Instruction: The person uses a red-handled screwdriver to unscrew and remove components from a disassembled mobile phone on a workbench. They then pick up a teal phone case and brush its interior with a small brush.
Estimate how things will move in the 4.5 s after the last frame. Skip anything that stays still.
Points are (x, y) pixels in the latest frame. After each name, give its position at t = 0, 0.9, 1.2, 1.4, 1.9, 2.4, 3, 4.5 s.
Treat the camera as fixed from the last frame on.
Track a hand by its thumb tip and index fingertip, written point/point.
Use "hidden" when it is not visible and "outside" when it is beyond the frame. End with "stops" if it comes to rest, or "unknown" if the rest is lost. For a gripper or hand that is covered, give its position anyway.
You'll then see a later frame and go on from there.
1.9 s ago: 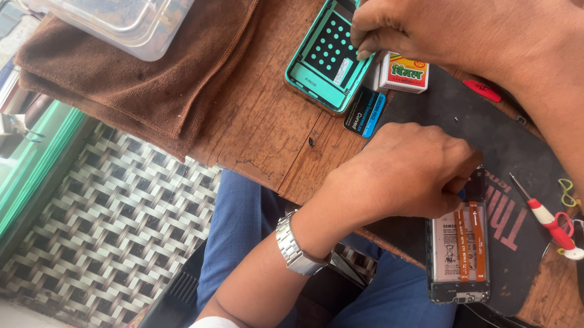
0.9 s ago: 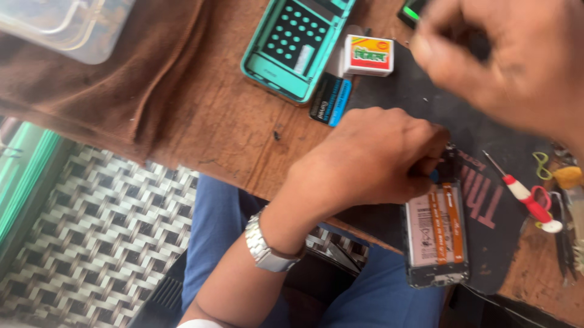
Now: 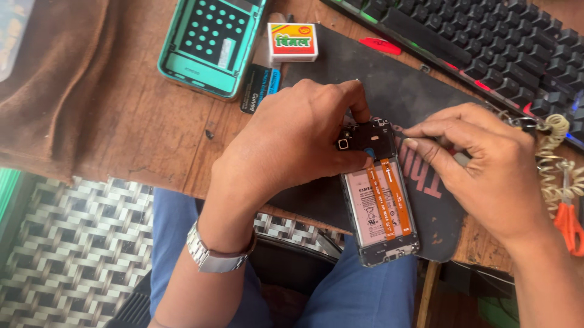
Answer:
disassembled mobile phone: (377, 193) (352, 152) (351, 148) (350, 148) (361, 158) (364, 157) (360, 159) (355, 160)
red and white screwdriver: hidden (450, 150) (471, 168) (462, 174) (441, 187) (450, 171) (450, 170) (457, 174)
left hand: (364, 161)/(354, 117) (332, 119)/(315, 79) (333, 115)/(313, 76) (333, 115)/(320, 70) (371, 176)/(391, 110) (375, 181)/(383, 108) (366, 184)/(381, 111) (362, 189)/(383, 116)
right hand: (413, 141)/(411, 130) (410, 139)/(413, 128) (431, 150)/(433, 149) (431, 189)/(425, 180) (409, 189)/(411, 185) (402, 184)/(403, 180) (398, 187)/(399, 181) (414, 183)/(413, 169)

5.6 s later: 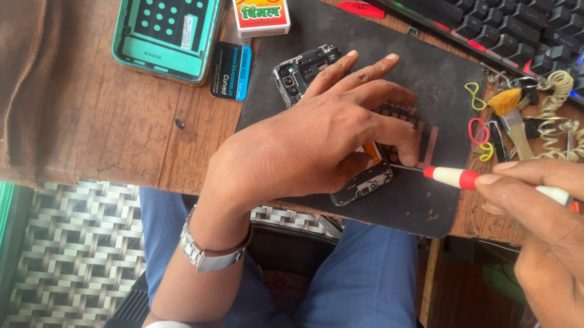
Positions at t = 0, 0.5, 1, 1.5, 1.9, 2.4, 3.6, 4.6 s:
red and white screwdriver: (468, 179) (464, 176) (453, 173) (452, 169) (454, 171) (460, 171) (445, 171) (451, 160)
left hand: (369, 162)/(406, 158) (370, 164)/(402, 160) (367, 166)/(395, 159) (372, 163)/(387, 162) stops
right hand: (519, 200)/(495, 186) (510, 195)/(489, 181) (491, 192)/(465, 169) (437, 178)/(448, 159) (439, 175)/(446, 156) (432, 177)/(451, 169) (419, 167)/(427, 149) (435, 173)/(443, 135)

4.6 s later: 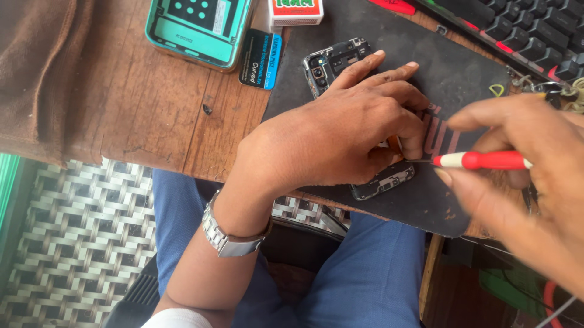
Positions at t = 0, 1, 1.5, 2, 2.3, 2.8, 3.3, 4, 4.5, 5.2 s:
disassembled mobile phone: (359, 119) (368, 134) (363, 131) (369, 131) (377, 114) stops
red and white screwdriver: (472, 160) (533, 53) (398, 26) (411, 30) (487, 127) (441, 161) (447, 164) (457, 140) stops
left hand: (390, 156)/(407, 157) (362, 156)/(394, 105) (342, 170)/(381, 118) (350, 170)/(399, 110) (372, 155)/(408, 88) (372, 152)/(406, 89) (375, 152)/(408, 86) (375, 148)/(408, 84) (374, 152)/(406, 87) (372, 154)/(408, 87)
right hand: (454, 172)/(464, 136) (470, 64)/(472, 52) (368, 40)/(374, 34) (394, 39)/(395, 32) (445, 138)/(452, 134) (402, 163)/(402, 157) (399, 170)/(403, 152) (406, 164)/(414, 145) (407, 167)/(415, 151) (403, 164)/(409, 149)

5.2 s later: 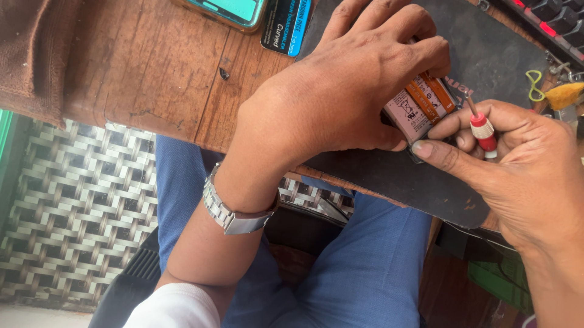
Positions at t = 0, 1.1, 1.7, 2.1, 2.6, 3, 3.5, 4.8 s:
red and white screwdriver: (482, 128) (489, 176) (486, 172) (489, 172) (488, 171) (499, 173) (503, 171) (501, 160)
left hand: (392, 137)/(442, 63) (404, 142)/(444, 48) (402, 144)/(447, 50) (403, 145)/(448, 52) (405, 143)/(449, 49) (405, 144)/(447, 65) (409, 146)/(450, 69) (412, 145)/(449, 70)
right hand: (422, 149)/(431, 134) (501, 194)/(509, 180) (489, 187)/(503, 177) (500, 190)/(511, 180) (497, 186)/(506, 176) (492, 181)/(502, 169) (478, 175)/(489, 156) (471, 165)/(471, 154)

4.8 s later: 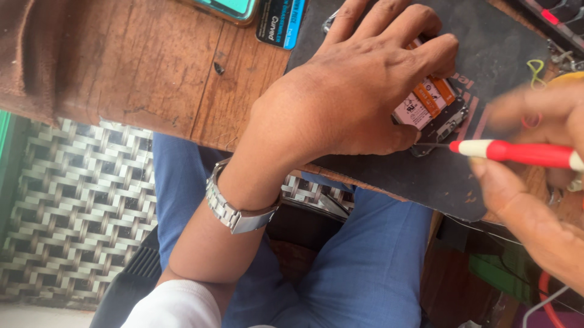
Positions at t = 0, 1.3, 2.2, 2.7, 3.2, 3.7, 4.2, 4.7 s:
disassembled mobile phone: (412, 91) (412, 90) (409, 95) (405, 92) (398, 92) (400, 91) stops
red and white screwdriver: (500, 150) (502, 155) (491, 149) (469, 156) (461, 157) (465, 159) (474, 161) (466, 166)
left hand: (411, 137)/(446, 60) (405, 121)/(447, 61) (396, 125)/(444, 53) (396, 132)/(435, 64) (394, 140)/(428, 65) (396, 140)/(430, 75) (391, 140)/(426, 63) (395, 137)/(434, 68)
right hand: (470, 156)/(470, 145) (480, 157)/(484, 144) (471, 163)/(478, 145) (455, 163)/(474, 143) (443, 171)/(476, 148) (440, 175)/(480, 142) (435, 170)/(482, 143) (437, 171)/(480, 165)

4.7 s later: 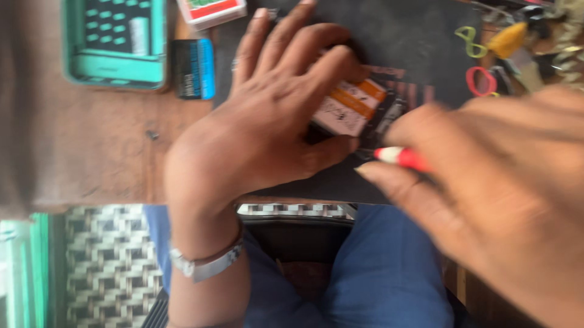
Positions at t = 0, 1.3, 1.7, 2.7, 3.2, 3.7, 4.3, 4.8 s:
disassembled mobile phone: (339, 97) (335, 95) (337, 94) (328, 82) (339, 104) (341, 111) (335, 110) (335, 110)
red and white screwdriver: hidden hidden (495, 106) (473, 102) (531, 85) stops
teal phone back cover: (116, 23) (116, 23) (116, 23) (116, 23) (116, 23) (116, 23) outside outside
left hand: (348, 141)/(358, 66) (352, 141)/(360, 67) (354, 139)/(362, 65) (387, 150)/(260, 17) (375, 174)/(307, 43) (354, 194)/(330, 46) (97, 23)/(77, 16) outside
right hand: (381, 170)/(418, 154) (395, 167)/(407, 117) (464, 111)/(479, 97) (438, 103)/(455, 80) (432, 97)/(449, 80) (430, 94)/(447, 82) (431, 99)/(443, 85) (438, 97)/(451, 85)

